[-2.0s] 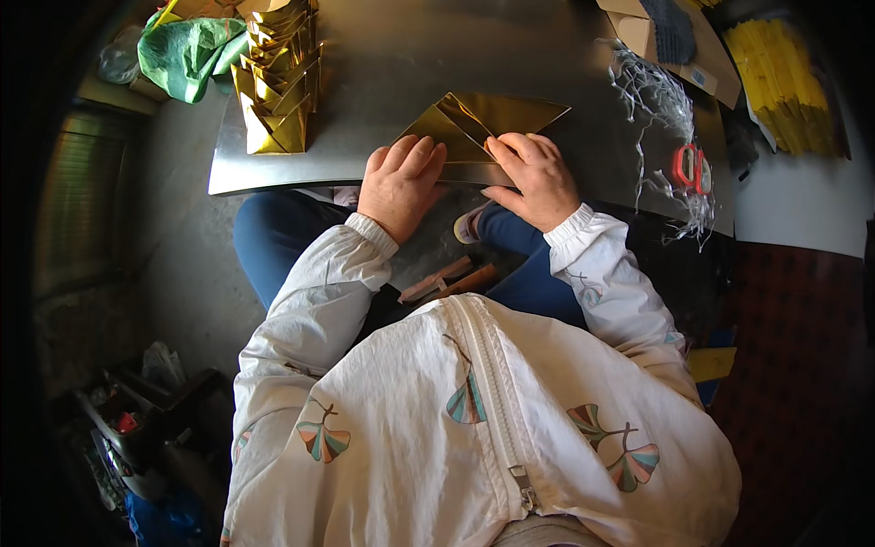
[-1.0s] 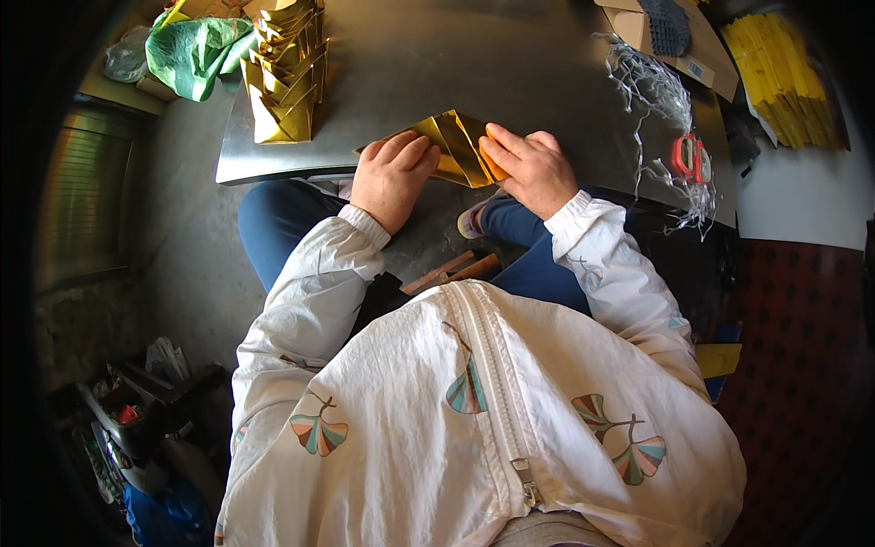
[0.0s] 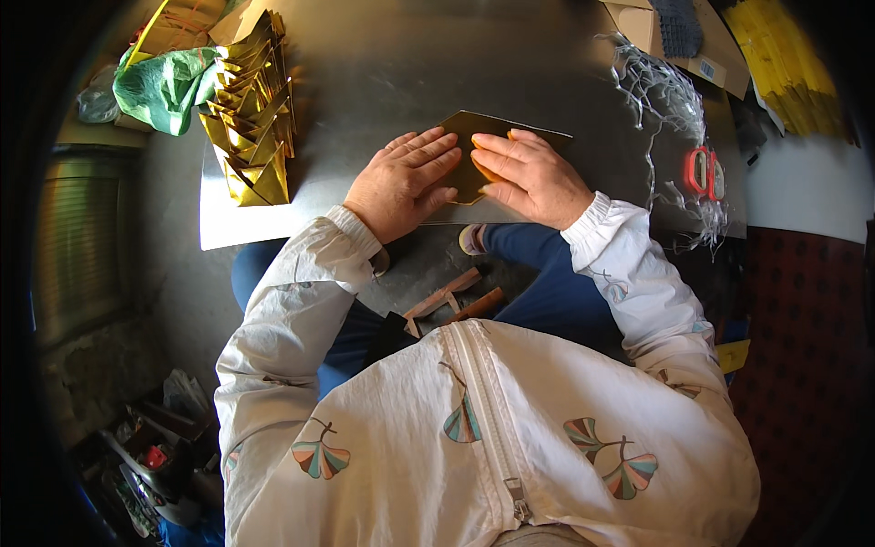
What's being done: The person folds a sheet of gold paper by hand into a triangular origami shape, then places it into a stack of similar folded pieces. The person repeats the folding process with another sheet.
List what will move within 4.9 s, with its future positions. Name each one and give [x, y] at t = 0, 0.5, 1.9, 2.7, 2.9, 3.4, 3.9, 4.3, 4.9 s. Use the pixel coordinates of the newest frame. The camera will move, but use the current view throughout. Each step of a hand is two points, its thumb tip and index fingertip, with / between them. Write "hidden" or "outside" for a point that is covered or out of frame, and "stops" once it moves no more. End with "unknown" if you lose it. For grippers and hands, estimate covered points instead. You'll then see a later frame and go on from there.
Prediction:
gold paper sheet: [466, 153] [467, 153] [446, 146] [445, 148] [444, 147] [445, 147] [453, 145] [449, 150] [460, 127]
left hand: [447, 190]/[457, 150] [456, 211]/[460, 168] [436, 163]/[436, 147] [441, 172]/[441, 150] [440, 172]/[440, 150] [440, 168]/[439, 142] [456, 184]/[446, 134] [472, 189]/[462, 138] [473, 185]/[461, 133]
right hand: [491, 180]/[479, 154] [509, 178]/[490, 161] [478, 123]/[506, 114] [473, 121]/[500, 112] [473, 120]/[501, 110] [472, 119]/[499, 110] [470, 119]/[498, 109] [470, 121]/[501, 108] [442, 195]/[443, 130]

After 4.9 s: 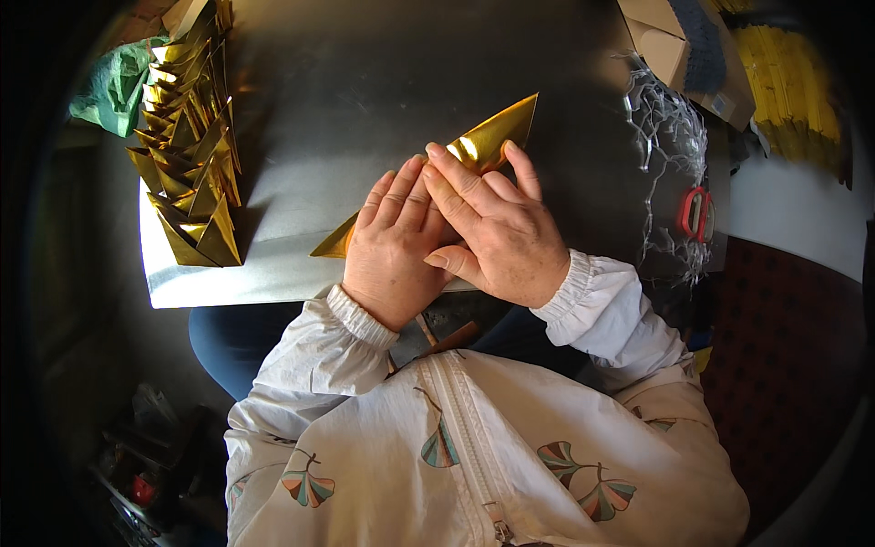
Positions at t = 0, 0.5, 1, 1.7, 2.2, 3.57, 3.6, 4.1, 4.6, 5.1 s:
gold paper sheet: [448, 165] [452, 172] [446, 167] [405, 187] [417, 195] [432, 205] [432, 203] [434, 196] [434, 195] [426, 198]
left hand: [458, 233]/[449, 171] [459, 236]/[449, 169] [470, 236]/[444, 158] [375, 276]/[347, 211] [392, 286]/[397, 265] [414, 267]/[410, 251] [414, 266]/[409, 251] [409, 260]/[410, 248] [413, 263]/[414, 253] [407, 297]/[422, 275]
right hand: [426, 256]/[428, 170] [515, 124]/[533, 78] [447, 200]/[470, 125] [426, 178]/[439, 122] [421, 252]/[399, 243] [450, 258]/[454, 252] [450, 256]/[455, 254] [451, 249]/[468, 229] [452, 241]/[457, 223] [441, 239]/[447, 224]

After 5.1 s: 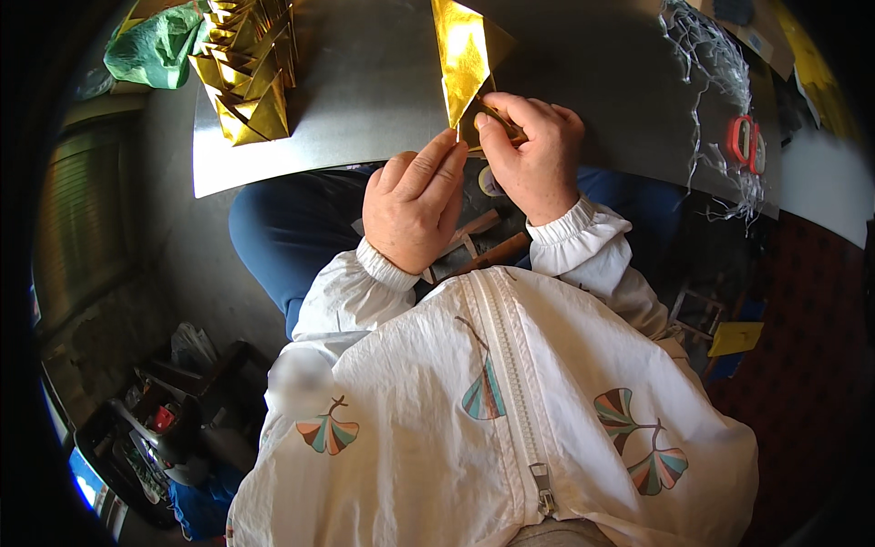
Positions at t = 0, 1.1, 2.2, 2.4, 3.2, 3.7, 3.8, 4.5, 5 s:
gold paper sheet: [469, 75] [465, 89] [471, 86] [468, 87] [468, 90] [468, 89] [465, 94] [468, 92] [479, 92]
left hand: [450, 176]/[464, 145] [453, 182]/[472, 140] [459, 195]/[482, 151] [457, 196]/[480, 152] [462, 197]/[476, 146] [462, 186]/[477, 148] [461, 186]/[478, 148] [465, 192]/[477, 144] [463, 187]/[484, 147]
right hand: [484, 115]/[491, 101] [548, 160]/[548, 134] [510, 136]/[519, 141] [507, 136]/[517, 140] [517, 148]/[530, 144] [527, 145]/[533, 129] [530, 153]/[535, 121] [507, 167]/[511, 142] [489, 192]/[499, 145]

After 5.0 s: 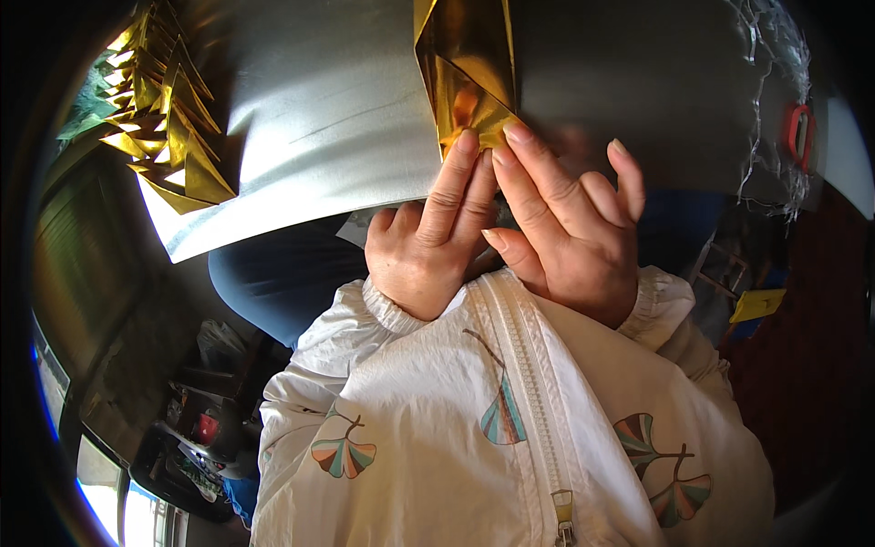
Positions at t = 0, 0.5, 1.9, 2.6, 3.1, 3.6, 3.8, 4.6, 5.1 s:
gold paper sheet: [469, 75] [475, 63] [484, 103] [506, 111] [499, 128] [478, 194] [478, 250] [490, 350] [492, 268]
left hand: [464, 200]/[485, 152] [451, 221]/[456, 162] [447, 185]/[453, 153] [455, 147]/[485, 103] [463, 147]/[479, 112] [399, 215]/[395, 160] [409, 280]/[415, 223] [394, 307]/[431, 283] [438, 123]/[457, 156]
right hand: [496, 229]/[504, 159] [490, 215]/[498, 138] [544, 37]/[529, 37] [557, 106]/[542, 95] [528, 144]/[501, 99] [526, 216]/[533, 197] [546, 256]/[566, 240] [547, 349]/[585, 338] [520, 265]/[556, 266]

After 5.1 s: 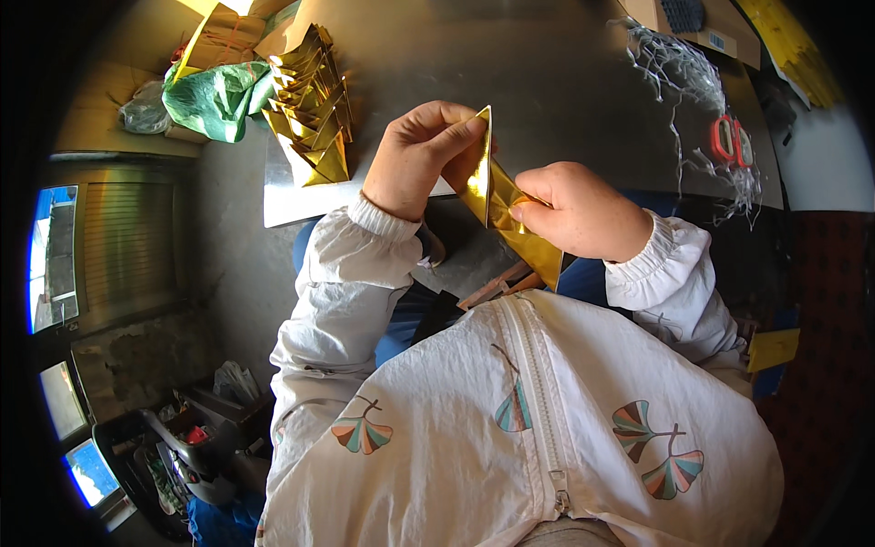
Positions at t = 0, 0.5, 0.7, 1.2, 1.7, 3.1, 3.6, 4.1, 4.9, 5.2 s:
gold paper sheet: [498, 200] [499, 151] [504, 155] [502, 149] [491, 135] stops
left hand: [474, 118]/[480, 136] [472, 88]/[466, 73] [490, 150]/[493, 112] [493, 155]/[493, 112] [485, 159]/[475, 115] [476, 163]/[474, 118] [481, 159]/[474, 118] [475, 159]/[473, 118] [473, 158]/[470, 114] [483, 170]/[470, 109]
right hand: [513, 204]/[536, 211] [501, 153]/[498, 160] [507, 150]/[515, 161] [528, 194]/[512, 172] [514, 162]/[519, 159] [517, 154]/[533, 155] [523, 153]/[535, 162] [512, 148]/[532, 160] [505, 138]/[525, 149] [502, 130]/[526, 144]

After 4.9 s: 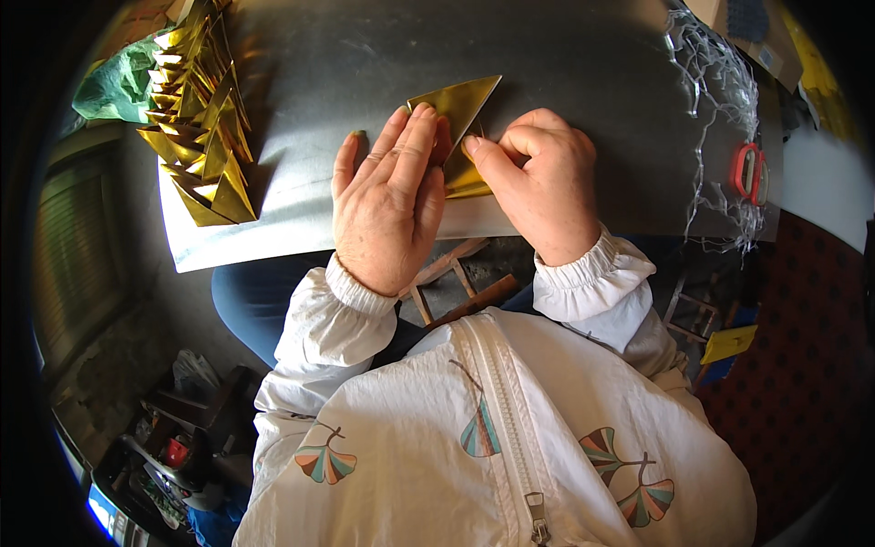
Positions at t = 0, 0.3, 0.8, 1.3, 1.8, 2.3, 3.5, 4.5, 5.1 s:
left hand: [429, 175]/[428, 109] [443, 195]/[428, 104] [452, 185]/[423, 104] [449, 175]/[423, 104] [444, 175]/[420, 105] [444, 176]/[415, 104] [446, 181]/[427, 109] [447, 219]/[446, 148] [470, 234]/[455, 131]
right hand: [478, 146]/[505, 165] [474, 133]/[507, 157] [467, 132]/[490, 145] [460, 129]/[488, 135] [552, 190]/[554, 173] [476, 225]/[468, 202] [514, 219]/[525, 162] [469, 245]/[458, 185] [474, 245]/[469, 182]

